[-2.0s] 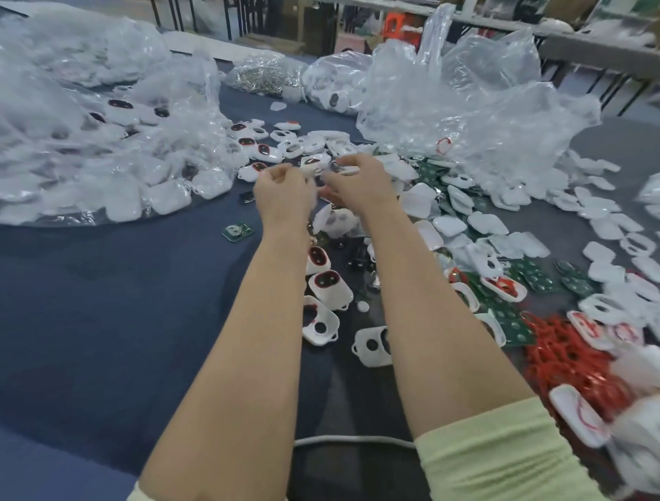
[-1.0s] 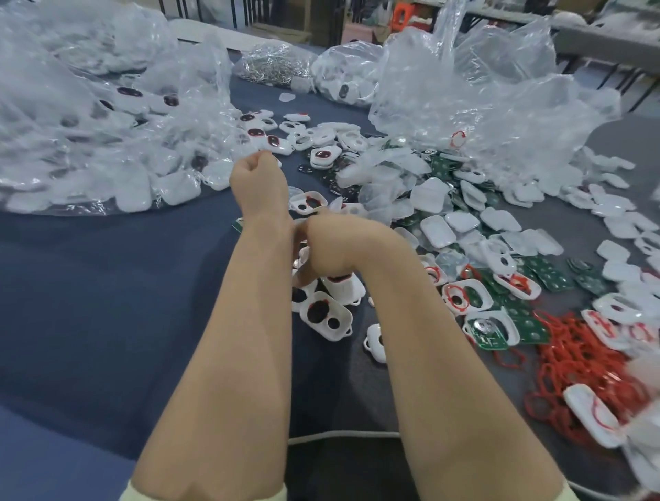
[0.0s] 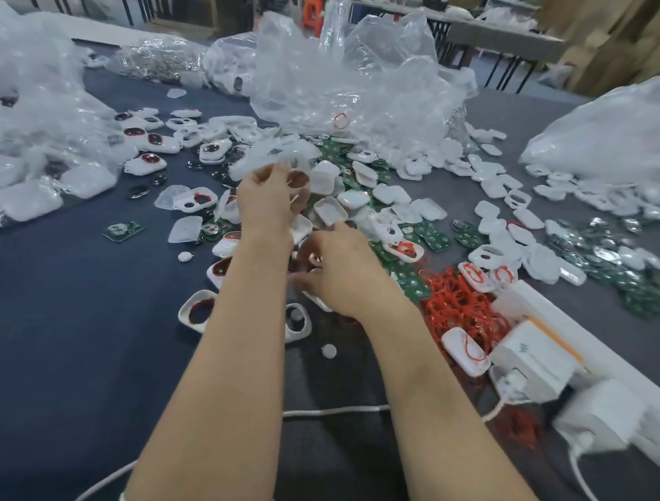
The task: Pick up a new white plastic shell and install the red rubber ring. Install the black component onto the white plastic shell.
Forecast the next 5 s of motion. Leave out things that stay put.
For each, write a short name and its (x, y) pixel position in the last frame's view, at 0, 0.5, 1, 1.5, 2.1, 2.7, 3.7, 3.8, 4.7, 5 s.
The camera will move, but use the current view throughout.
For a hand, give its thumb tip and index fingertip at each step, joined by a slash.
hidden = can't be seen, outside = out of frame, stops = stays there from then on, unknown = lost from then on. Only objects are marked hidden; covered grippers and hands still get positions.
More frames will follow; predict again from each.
white plastic shell: (296, 170) (322, 181) (345, 183) (344, 186) (347, 187) (347, 183) (352, 177) (345, 172) (254, 170) (237, 156)
red rubber ring: hidden (345, 198) (346, 193) (344, 196) (350, 197) (347, 191) (348, 187) (340, 186) (265, 179) (247, 165)
left hand: (283, 161)/(284, 167) (314, 182)/(311, 179) (335, 187)/(336, 183) (327, 189)/(335, 185) (344, 190)/(340, 190) (342, 197)/(341, 188) (341, 172)/(349, 177) (346, 173)/(356, 186) (252, 173)/(257, 177) (233, 159)/(238, 165)
right hand: (286, 273)/(302, 254) (359, 187)/(353, 190) (359, 189)/(355, 191) (357, 189)/(355, 190) (361, 189)/(360, 196) (360, 189)/(362, 190) (357, 176)/(350, 187) (347, 187)/(332, 187) (372, 211)/(367, 199) (310, 211)/(308, 207)

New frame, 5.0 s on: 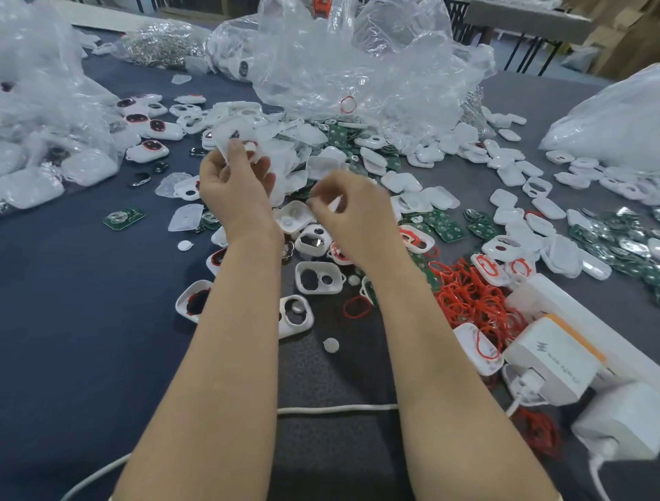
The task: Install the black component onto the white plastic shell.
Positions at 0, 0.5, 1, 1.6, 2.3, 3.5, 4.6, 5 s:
white plastic shell: (237, 139) (278, 155) (340, 163) (326, 164) (345, 166) (360, 185) (373, 188) (341, 162)
red rubber ring: (247, 150) (287, 162) (346, 176) (347, 177) (347, 177) (361, 173) (351, 171) (347, 171)
black oval component: hidden (339, 181) (360, 176) (334, 174) (348, 177) (361, 173) (351, 172) (347, 172)
left hand: (233, 143)/(238, 150) (277, 156)/(279, 158) (334, 170)/(345, 169) (330, 177)/(332, 171) (344, 179)/(350, 172) (336, 189)/(364, 164) (351, 189)/(368, 161) (344, 174)/(338, 165)
right hand: (314, 198)/(311, 193) (328, 186)/(323, 182) (362, 170)/(364, 168) (343, 179)/(335, 167) (354, 179)/(349, 178) (367, 179)/(372, 174) (374, 176)/(379, 180) (357, 170)/(353, 173)

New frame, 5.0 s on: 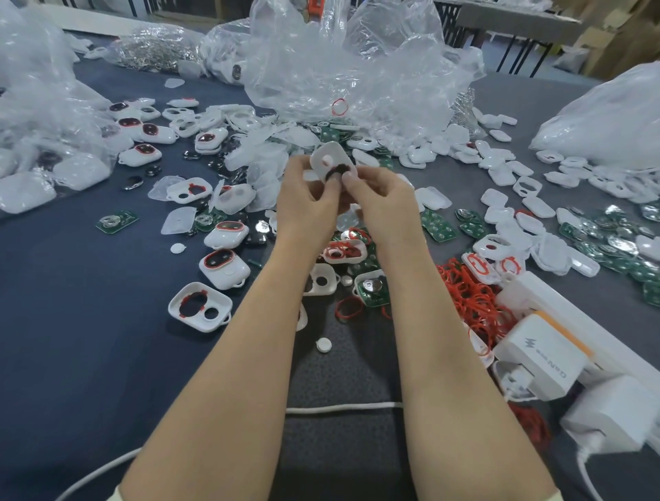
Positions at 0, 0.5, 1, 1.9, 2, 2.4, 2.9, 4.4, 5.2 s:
white plastic shell: (332, 164) (344, 186) (330, 198) (317, 176) (317, 176) (338, 172) (333, 176) (346, 187) (317, 178)
red rubber ring: (338, 172) hidden hidden (317, 172) (317, 171) (339, 167) (335, 170) hidden hidden
black oval component: (338, 174) (347, 187) (328, 196) (352, 168) (351, 167) (340, 170) (347, 176) (344, 181) (315, 172)
left hand: (335, 176)/(329, 167) (338, 173)/(344, 174) (323, 180)/(333, 178) (308, 176)/(307, 177) (308, 175)/(306, 176) (327, 177)/(333, 166) (329, 171)/(331, 168) (346, 189)/(348, 189) (313, 182)/(312, 166)
right hand: (348, 172)/(344, 174) (355, 178)/(346, 172) (336, 195)/(321, 174) (363, 177)/(361, 163) (362, 177)/(358, 163) (354, 170)/(347, 167) (356, 176)/(353, 169) (352, 183)/(352, 171) (348, 243)/(351, 244)

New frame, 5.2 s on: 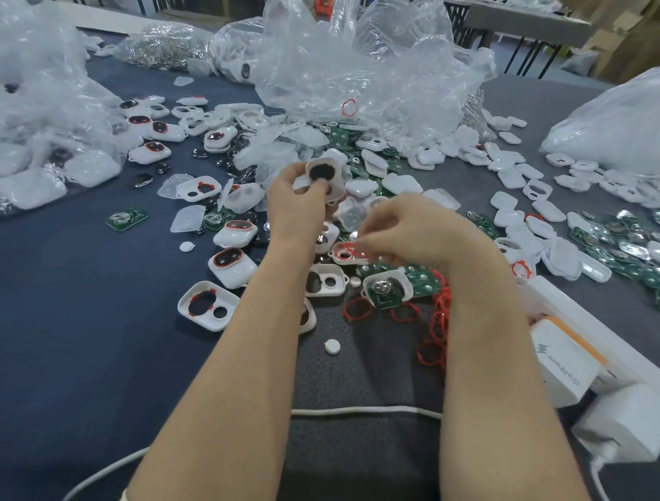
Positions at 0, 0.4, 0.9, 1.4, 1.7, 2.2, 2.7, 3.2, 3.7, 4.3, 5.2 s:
white plastic shell: (325, 179) (325, 181) (324, 182) (332, 183) (340, 181) (347, 178) (342, 175) (292, 174) (303, 174) (327, 180) (338, 185)
black oval component: (323, 172) (322, 176) (321, 177) (331, 177) (339, 175) (344, 171) (340, 168) (289, 168) (299, 169) (325, 175) (335, 180)
small white round button: (355, 282) (354, 256) (353, 223) (351, 190) (345, 192) hidden hidden hidden hidden hidden hidden
translucent plastic insert: hidden hidden hidden hidden hidden hidden hidden (333, 199) (339, 200) (364, 176) (352, 182)
left hand: (321, 182)/(320, 166) (321, 184)/(318, 171) (321, 183)/(320, 174) (332, 181)/(329, 172) (329, 181)/(339, 173) (332, 182)/(340, 172) (340, 186)/(340, 167) (295, 173)/(286, 161) (307, 176)/(299, 165) (329, 181)/(322, 169) (327, 182)/(345, 177)
right hand: (356, 244)/(359, 246) (354, 275)/(355, 262) (346, 254)/(350, 247) (352, 191)/(350, 186) (352, 188)/(351, 187) (351, 185)/(366, 180) (348, 181)/(354, 178) (374, 203)/(362, 196) (350, 210)/(351, 186) (372, 180)/(375, 176) (366, 174)/(362, 169)

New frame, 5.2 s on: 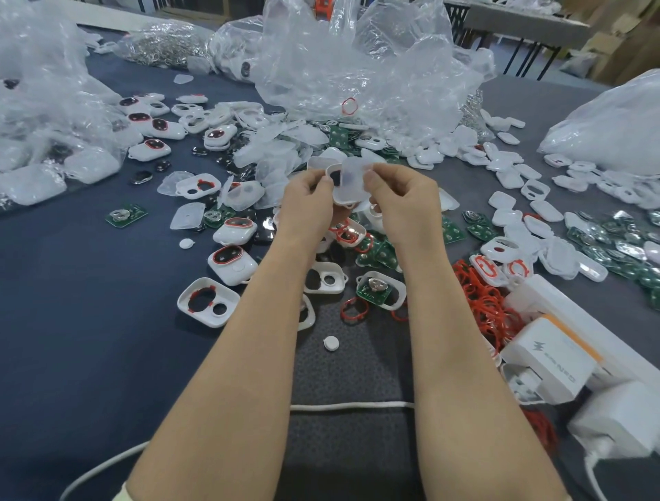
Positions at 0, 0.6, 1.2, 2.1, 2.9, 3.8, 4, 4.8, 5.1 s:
white plastic shell: (339, 183) (349, 186) (345, 185) (320, 177) (333, 183) (355, 198) (343, 189) (347, 187) (355, 196)
black oval component: (336, 178) (348, 179) (342, 179) (318, 172) (330, 179) (339, 183) (341, 184) (346, 180) (357, 189)
translucent plastic insert: (353, 180) (349, 186) (345, 185) (320, 177) (333, 183) (355, 198) (343, 189) (347, 187) (355, 196)
left hand: (328, 180)/(346, 175) (333, 181)/(349, 176) (345, 184)/(343, 175) (317, 178)/(313, 169) (330, 182)/(326, 174) (349, 189)/(358, 189) (341, 183)/(343, 180) (348, 182)/(350, 174) (356, 188)/(362, 179)
right hand: (367, 172)/(363, 167) (361, 175)/(362, 180) (363, 170)/(364, 176) (385, 238)/(371, 234) (388, 227)/(393, 236) (398, 172)/(394, 164) (397, 187)/(395, 159) (375, 176)/(373, 172) (383, 190)/(382, 191)

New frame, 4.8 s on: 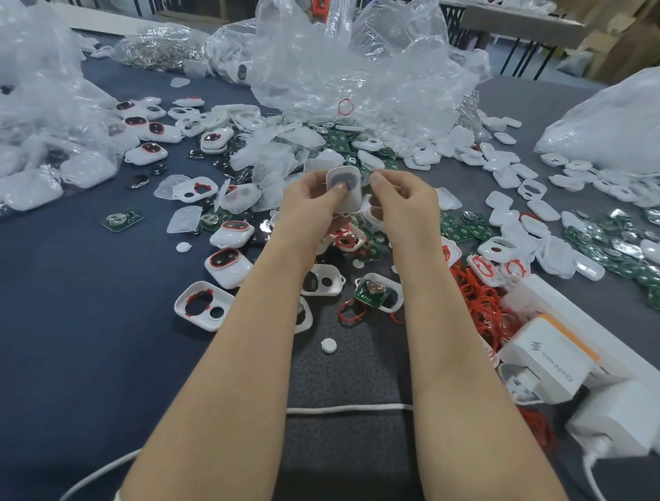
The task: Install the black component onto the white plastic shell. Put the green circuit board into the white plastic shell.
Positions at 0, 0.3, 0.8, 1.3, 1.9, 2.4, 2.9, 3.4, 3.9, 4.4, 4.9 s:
white plastic shell: (344, 189) (353, 198) (346, 194) (340, 197) (335, 196) (338, 190) (327, 188) (338, 192) (346, 200) (348, 197) (352, 195)
black oval component: (343, 182) (354, 191) (347, 186) (341, 190) (335, 189) (338, 184) (326, 183) (336, 185) hidden hidden hidden
translucent plastic insert: (344, 189) (353, 198) (346, 194) (340, 197) (335, 196) (338, 190) (327, 188) (338, 192) hidden hidden hidden
green circuit board: (380, 187) (377, 190) (370, 191) (364, 192) (358, 191) (362, 184) (369, 180) (359, 183) (346, 195) (347, 191) (351, 186)
left hand: (345, 184)/(347, 176) (353, 190)/(359, 181) (343, 185)/(353, 180) (341, 192)/(349, 184) (339, 190)/(345, 181) (336, 186)/(345, 177) (326, 187)/(330, 175) (316, 166)/(338, 178) (326, 167)/(348, 182) (349, 191)/(352, 179) (352, 199)/(361, 179)
right hand: (372, 177)/(370, 173) (380, 191)/(379, 192) (372, 191)/(373, 189) (372, 185)/(365, 191) (365, 181)/(357, 186) (373, 171)/(365, 180) (372, 183)/(373, 164) (375, 177)/(364, 163) (358, 184)/(347, 176) (356, 182)/(349, 165) (356, 184)/(351, 183)

